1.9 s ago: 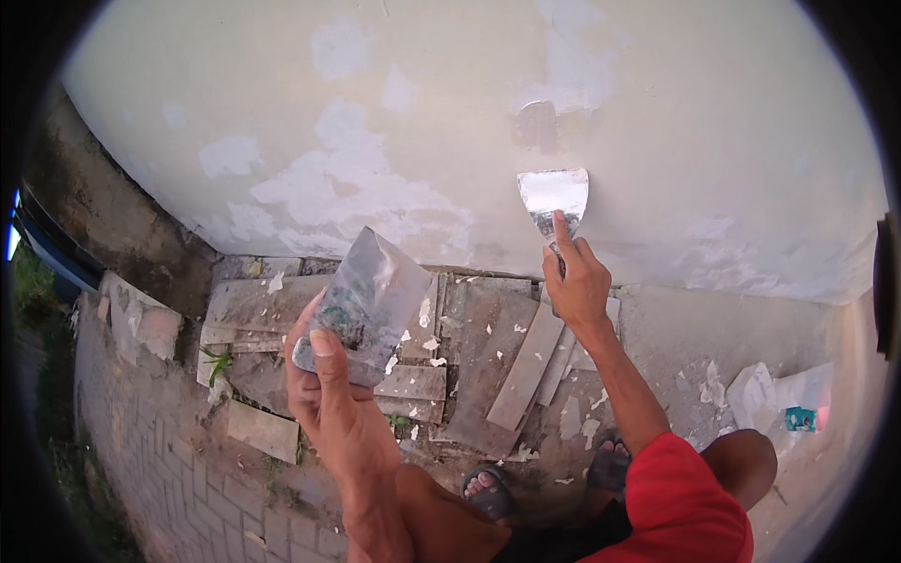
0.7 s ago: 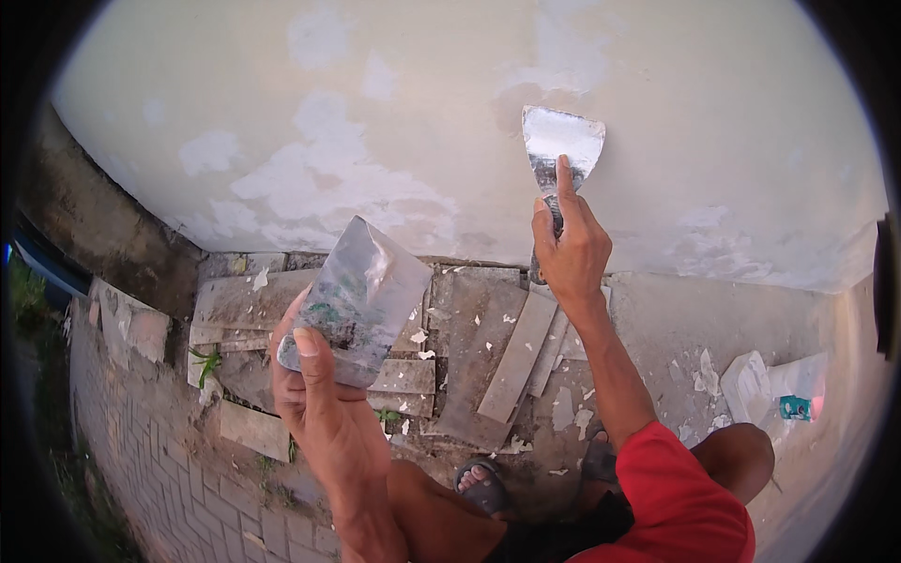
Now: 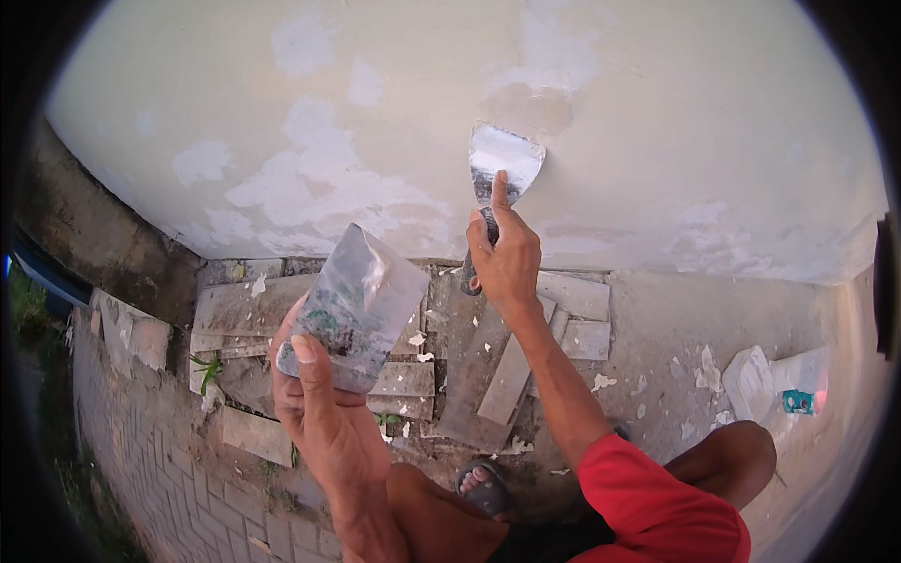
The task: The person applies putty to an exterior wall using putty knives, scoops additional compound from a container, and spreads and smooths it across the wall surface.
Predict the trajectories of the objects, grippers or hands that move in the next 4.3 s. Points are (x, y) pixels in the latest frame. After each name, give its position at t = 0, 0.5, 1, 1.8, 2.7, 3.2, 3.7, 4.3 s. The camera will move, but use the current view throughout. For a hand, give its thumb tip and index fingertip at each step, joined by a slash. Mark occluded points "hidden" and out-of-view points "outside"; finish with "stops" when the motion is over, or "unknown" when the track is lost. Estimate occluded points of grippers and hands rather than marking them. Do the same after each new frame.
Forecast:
putty knife with black handle: (496, 187) (534, 194) (545, 140) (529, 211) (692, 182) (595, 144) (623, 164) (609, 163)
flat metal scraper blade: (353, 308) (340, 315) (344, 317) (345, 325) (343, 323) (362, 310) (354, 314) (323, 318)
left hand: (292, 347)/(308, 305) (278, 356)/(293, 316) (284, 352)/(298, 313) (280, 364)/(296, 318) (276, 364)/(289, 323) (302, 345)/(312, 307) (287, 353)/(302, 316) (268, 353)/(287, 322)
right hand: (486, 218)/(514, 177) (529, 233)/(538, 184) (580, 181)/(550, 139) (528, 236)/(542, 195) (704, 223)/(694, 176) (571, 178)/(596, 144) (606, 169)/(629, 156) (589, 166)/(607, 162)

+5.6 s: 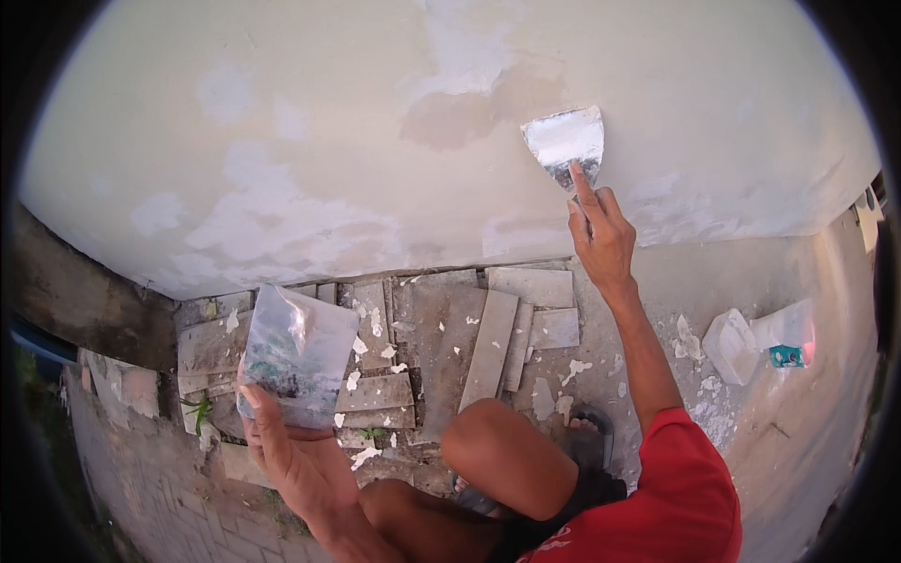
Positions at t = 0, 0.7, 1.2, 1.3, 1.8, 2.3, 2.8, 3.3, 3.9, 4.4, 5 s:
putty knife with black handle: (574, 166) (562, 150) (606, 144) (600, 127) (569, 158) (518, 157) (415, 293) (493, 264) (542, 282) (533, 299) (592, 65)
flat metal scraper blade: (296, 356) (332, 341) (331, 343) (338, 341) (316, 351) (314, 350) (341, 345) (389, 348) (378, 326) (408, 297) (491, 390)
left hand: (253, 406)/(254, 367) (275, 388)/(283, 352) (271, 394)/(281, 354) (276, 398)/(286, 352) (264, 405)/(267, 358) (260, 398)/(271, 354) (298, 350)/(313, 328) (330, 343)/(343, 328) (336, 330)/(346, 310) (386, 322)/(385, 296) (476, 421)/(475, 381)
right hand: (576, 204)/(580, 161) (561, 194)/(566, 151) (586, 194)/(601, 150) (582, 168)/(602, 126) (543, 190)/(560, 160) (510, 178)/(527, 151) (479, 300)/(443, 264) (551, 278)/(528, 315) (573, 312)/(556, 280) (589, 323)/(564, 293) (645, 126)/(598, 54)

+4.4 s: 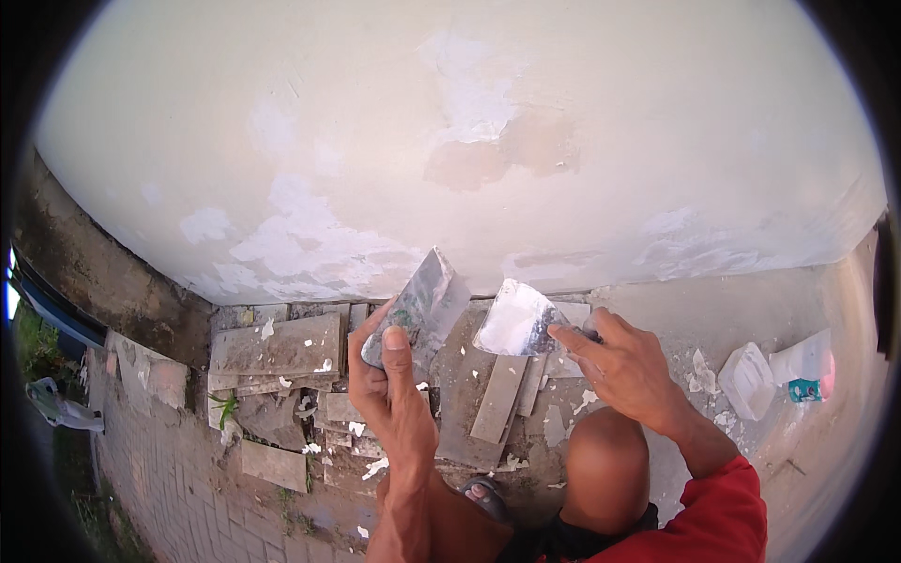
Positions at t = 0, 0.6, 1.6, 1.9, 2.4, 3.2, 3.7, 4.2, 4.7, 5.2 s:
putty knife with black handle: (535, 325) (586, 113) (538, 165) (566, 88) (552, 169) (526, 216) (534, 236) (517, 363) (529, 167) (529, 168)
flat metal scraper blade: (420, 312) (481, 396) (441, 394) (468, 395) (479, 394) (458, 371) (395, 326) (391, 317) (406, 319) (402, 321)
left hand: (398, 330)/(402, 311) (464, 420)/(470, 388) (418, 412)/(431, 394) (439, 418)/(455, 401) (449, 413)/(462, 396) (439, 388)/(446, 371) (378, 343)/(388, 319) (367, 348)/(370, 321) (373, 345)/(379, 319) (364, 340)/(373, 320)
right hand: (587, 349)/(562, 320) (637, 167)/(587, 103) (555, 205)/(540, 153) (567, 134)/(562, 72) (557, 219)/(538, 163) (543, 248)/(522, 194) (549, 270)/(546, 214) (556, 393)/(511, 340) (523, 208)/(527, 156) (525, 208)/(534, 151)

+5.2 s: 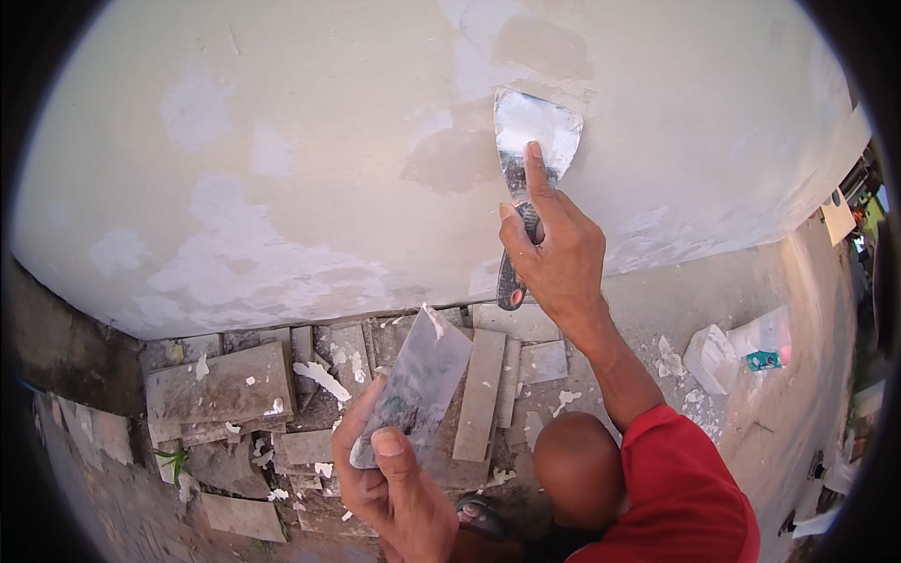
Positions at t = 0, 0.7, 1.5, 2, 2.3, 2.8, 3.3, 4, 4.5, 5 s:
putty knife with black handle: (528, 169) (520, 229) (515, 238) (469, 248) (506, 195) (549, 210) (478, 199) (539, 170) (513, 198) (473, 250)
flat metal scraper blade: (415, 390) (414, 403) (420, 405) (396, 392) (391, 401) (346, 400) (308, 411) (365, 420) (352, 413) (386, 405)
left hand: (379, 434)/(364, 388) (382, 454)/(365, 403) (387, 456)/(372, 403) (353, 445)/(342, 396) (346, 457)/(331, 402) (300, 457)/(291, 413) (270, 468)/(259, 425) (297, 440)/(312, 386) (289, 433)/(303, 385) (322, 424)/(344, 377)
right hand: (520, 216)/(537, 149) (513, 268)/(516, 203) (520, 266)/(518, 206) (470, 273)/(495, 207) (488, 233)/(524, 174) (525, 227)/(555, 202) (454, 230)/(493, 194) (510, 205)/(542, 163) (484, 229)/(519, 192) (481, 263)/(511, 208)

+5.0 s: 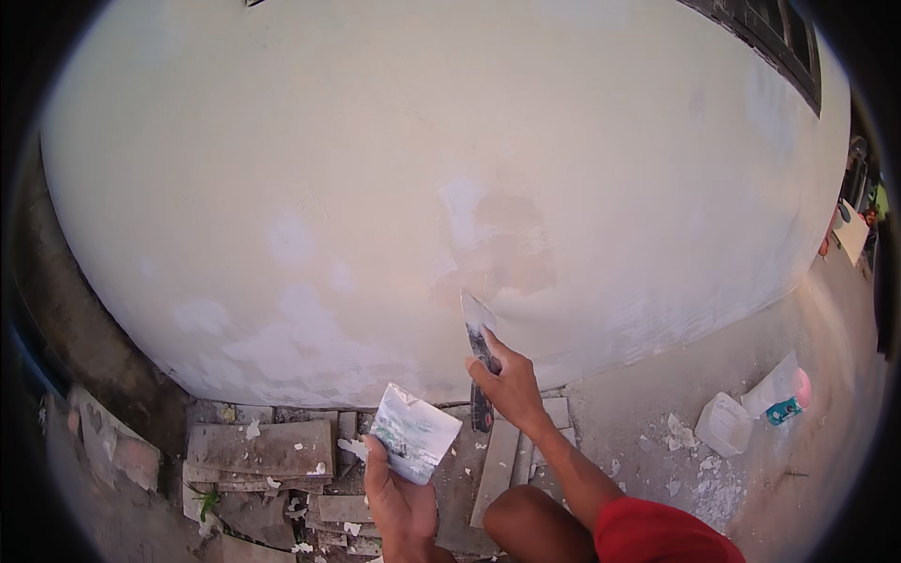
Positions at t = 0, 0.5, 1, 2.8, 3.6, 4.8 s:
putty knife with black handle: (479, 345) (493, 342) (509, 326) (320, 142) (305, 92) hidden
flat metal scraper blade: (411, 434) (435, 428) (459, 416) hidden hidden hidden
left hand: (368, 439)/(386, 416) (381, 439)/(408, 410) (400, 428)/(428, 404) unknown
right hand: (483, 353)/(506, 315) (496, 356)/(500, 319) (510, 337)/(522, 302) (321, 194)/(307, 113) (280, 145)/(309, 68) unknown

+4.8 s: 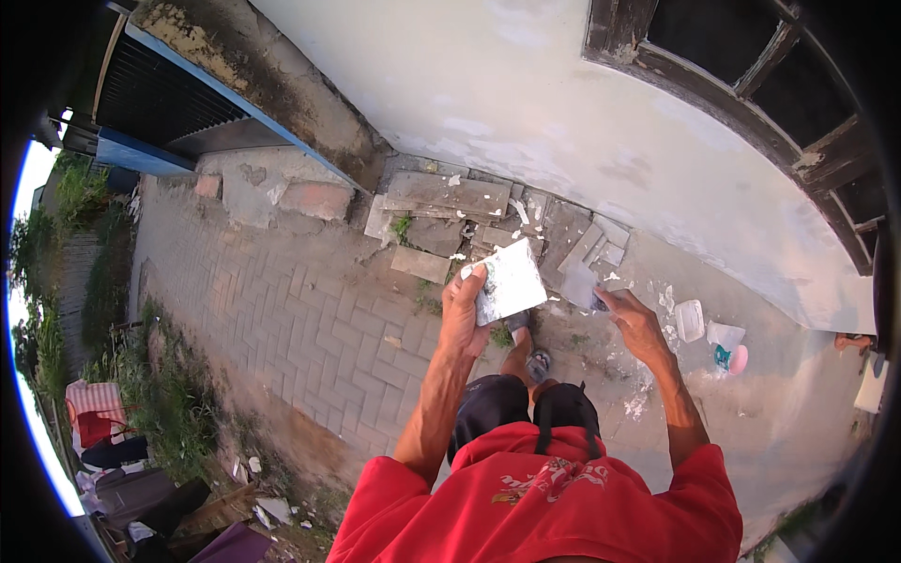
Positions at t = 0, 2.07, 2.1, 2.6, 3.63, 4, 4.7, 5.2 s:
putty knife with black handle: (591, 293) (434, 221) (429, 225) (451, 202) (352, 174) (332, 175) (333, 161) outside
flat metal scraper blade: (507, 281) (311, 183) (323, 183) (376, 176) (307, 151) (289, 158) (267, 153) (271, 173)
left hand: (481, 269)/(493, 263) (291, 202)/(301, 195) (302, 201)/(310, 192) (364, 204)/(363, 188) (300, 175)/(299, 155) (279, 181)/(277, 165) (269, 162)/(264, 154) (255, 184)/(267, 182)
right hand: (610, 318)/(591, 290) (445, 252)/(443, 240) (445, 250)/(441, 247) (480, 215)/(455, 241) (362, 175)/(358, 196) (341, 178)/(338, 199) (340, 166)/(339, 181) outside

